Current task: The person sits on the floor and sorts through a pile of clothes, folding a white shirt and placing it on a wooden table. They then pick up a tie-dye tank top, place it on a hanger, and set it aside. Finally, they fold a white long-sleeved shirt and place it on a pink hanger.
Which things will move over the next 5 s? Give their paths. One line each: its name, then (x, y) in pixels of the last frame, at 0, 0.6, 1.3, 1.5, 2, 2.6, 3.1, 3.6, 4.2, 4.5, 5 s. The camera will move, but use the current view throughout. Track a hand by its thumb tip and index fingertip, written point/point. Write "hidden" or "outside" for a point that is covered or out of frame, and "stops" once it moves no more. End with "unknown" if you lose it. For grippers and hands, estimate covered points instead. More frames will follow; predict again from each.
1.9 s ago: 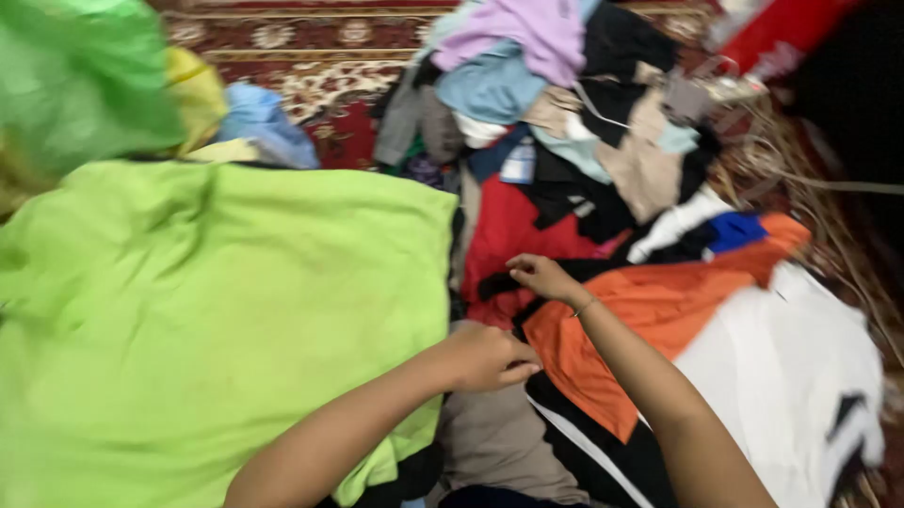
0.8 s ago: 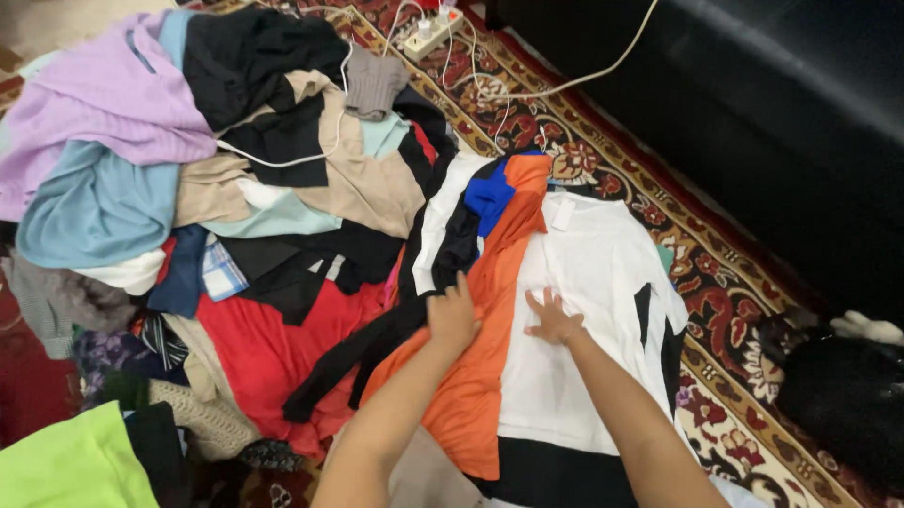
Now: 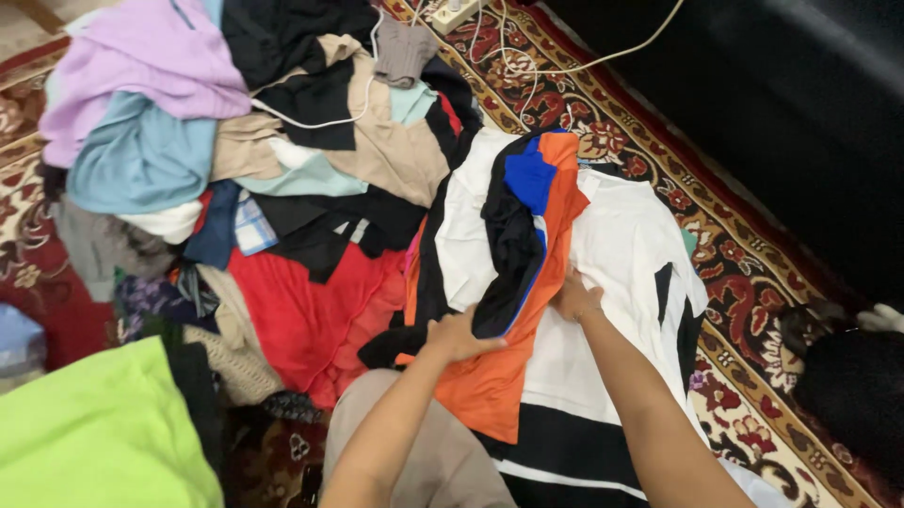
bundle of white, black, blue and orange tops: (494, 261) (481, 279) (540, 365) (545, 363) (542, 337) (544, 327) (547, 331) (547, 337) (544, 358) (519, 389) outside
left hand: (508, 344)/(474, 307) (532, 418)/(524, 383) (508, 301)/(505, 279) (507, 295)/(499, 270) (507, 258)/(519, 231) (515, 254)/(516, 251) (514, 278)/(526, 252) (531, 273)/(545, 268) (524, 336)/(532, 297) (464, 338)/(444, 296) outside
right hand: (537, 297)/(543, 267) (515, 277)/(565, 242) (652, 370)/(642, 339) (612, 273)/(630, 266) (584, 284)/(605, 259) (581, 275)/(595, 254) (576, 277)/(593, 256) (573, 276)/(589, 256) (590, 278)/(590, 255) (527, 285)/(536, 259) (140, 391)/(118, 359)

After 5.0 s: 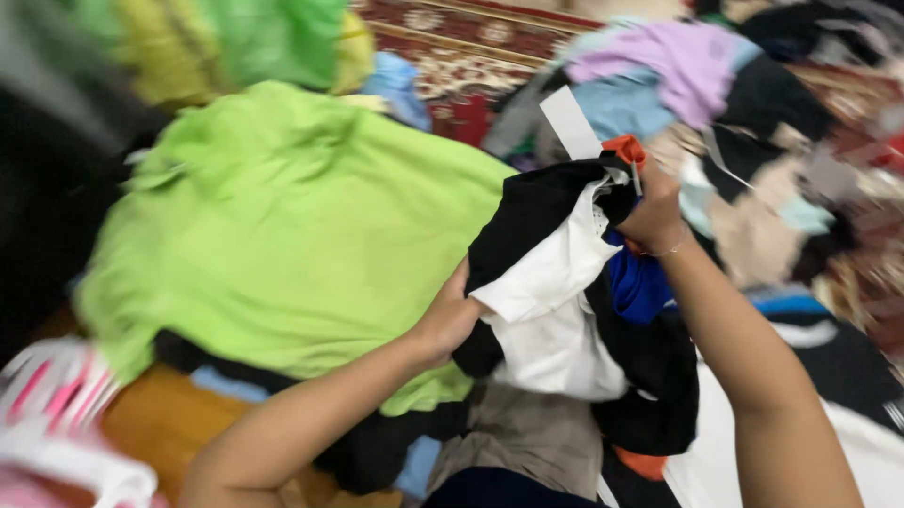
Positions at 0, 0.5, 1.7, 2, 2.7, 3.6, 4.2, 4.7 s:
bundle of white, black, blue and orange tops: (572, 296) (238, 278) (300, 265) (312, 262) (305, 256) (293, 234) (282, 243) (282, 243)
left hand: (502, 305)/(495, 245) (169, 263)/(144, 213) (160, 248)/(146, 251) (158, 250)/(144, 252) (155, 245)/(143, 243) (111, 233)/(88, 252) (171, 184)/(138, 174) (589, 189)/(595, 174)
right hand: (593, 181)/(613, 158) (282, 75)/(254, 13) (293, 177)/(295, 166) (310, 135)/(311, 113) (307, 134)/(304, 121) (297, 83)/(295, 75) (444, 122)/(446, 113) (724, 344)/(735, 333)

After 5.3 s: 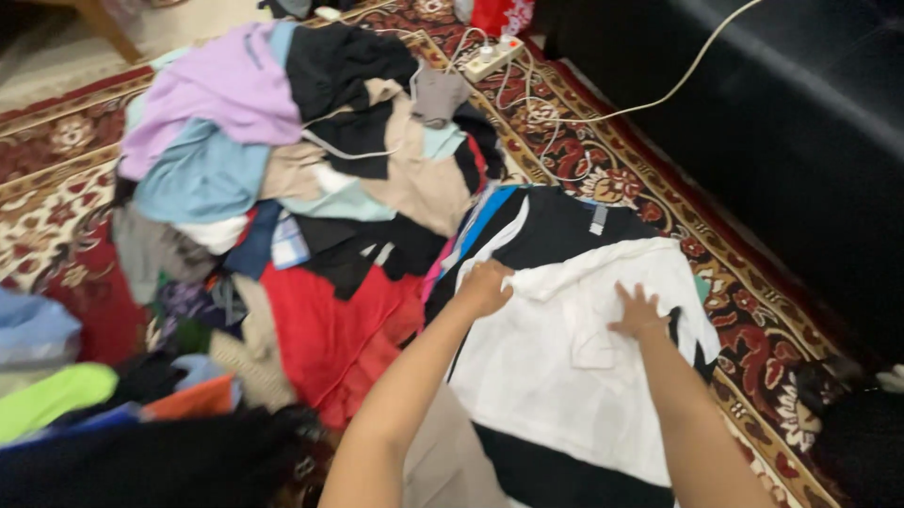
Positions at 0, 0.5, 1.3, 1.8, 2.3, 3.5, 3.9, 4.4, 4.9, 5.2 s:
stack of shirts with white long-sleeved shirt: (565, 346) (578, 347) (567, 322) (568, 321) (571, 316) (570, 336) (576, 330) (583, 338) (574, 307) (567, 314)
left hand: (511, 287)/(515, 275) (555, 265)/(550, 254) (517, 232)/(517, 184) (528, 240)/(510, 209) (539, 221)/(544, 212) (562, 293)/(551, 240) (541, 244)/(543, 227) (545, 284)/(544, 247) (544, 263)/(552, 253) (540, 262)/(549, 252)
right hand: (607, 326)/(617, 283) (608, 326)/(614, 282) (607, 325)/(612, 281) (610, 329)/(614, 284) (607, 331)/(613, 284) (601, 333)/(615, 280) (602, 330)/(612, 278) (653, 270)/(669, 256) (633, 259)/(625, 206) (620, 244)/(617, 224)

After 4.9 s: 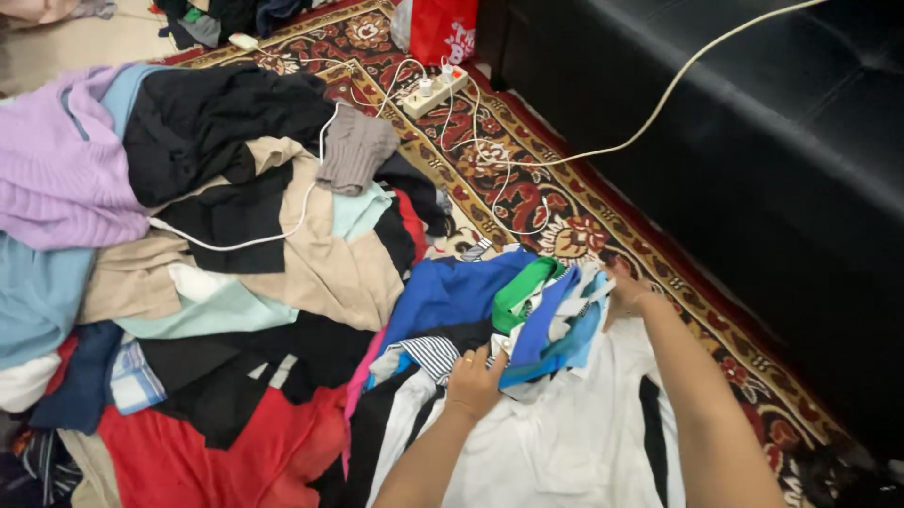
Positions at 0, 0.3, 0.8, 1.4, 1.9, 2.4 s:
stack of shirts with white long-sleeved shirt: (537, 409) (530, 418) (531, 450) (523, 460) outside (530, 449)
left hand: (496, 363)/(505, 350) (491, 364)/(501, 350) (494, 369)/(496, 357) (491, 373)/(486, 353) (484, 499)/(489, 473) (469, 460)/(473, 461)
right hand: (605, 338)/(592, 270) (589, 318)/(583, 291) (588, 376)/(600, 347) (571, 368)/(577, 351) (582, 369)/(554, 309) (574, 344)/(534, 306)

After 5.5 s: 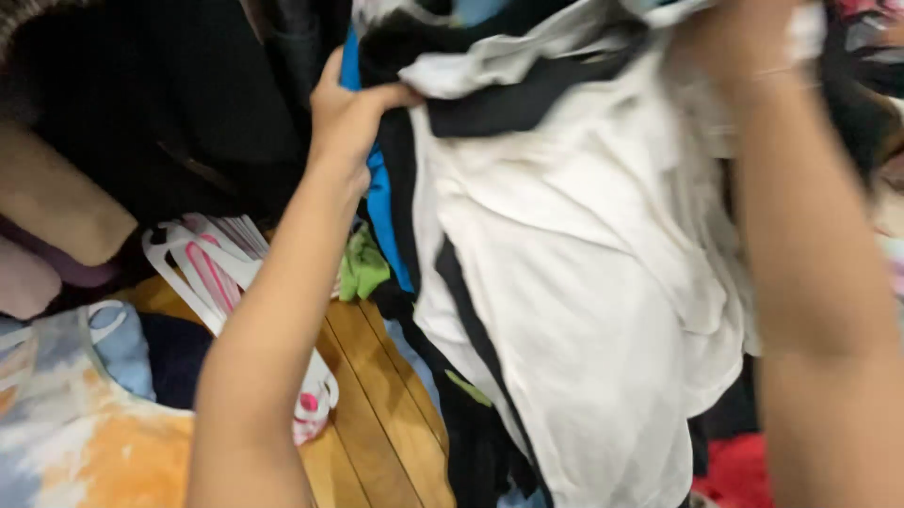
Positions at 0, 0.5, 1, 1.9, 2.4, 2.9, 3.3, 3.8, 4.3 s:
stack of shirts with white long-sleeved shirt: (565, 254) (547, 279) (552, 290) stops
left hand: (419, 105)/(377, 53) (375, 192)/(353, 172) (474, 204)/(458, 179) (475, 206)/(460, 184) (566, 263)/(583, 231) (569, 289)/(591, 267) (571, 292)/(592, 268) (571, 383)/(583, 338) (548, 393)/(568, 359)

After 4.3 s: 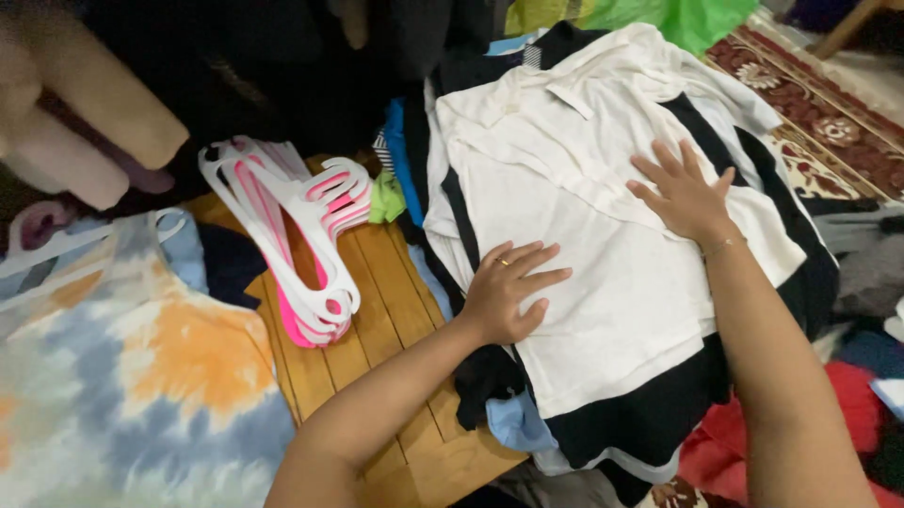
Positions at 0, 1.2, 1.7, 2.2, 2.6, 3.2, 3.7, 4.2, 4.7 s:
bunch of tops on hangers with tie-dye tank top: (120, 388) (120, 388) (120, 388) (120, 388) (120, 388) (120, 388) (1, 506) (35, 492) outside
left hand: (547, 305)/(571, 275) (542, 286)/(569, 268) (560, 298)/(579, 272) (406, 350)/(417, 333) (140, 373)/(76, 344) (112, 380)/(82, 364) (106, 382)/(81, 363) (110, 379)/(85, 360) (37, 403)/(5, 396)

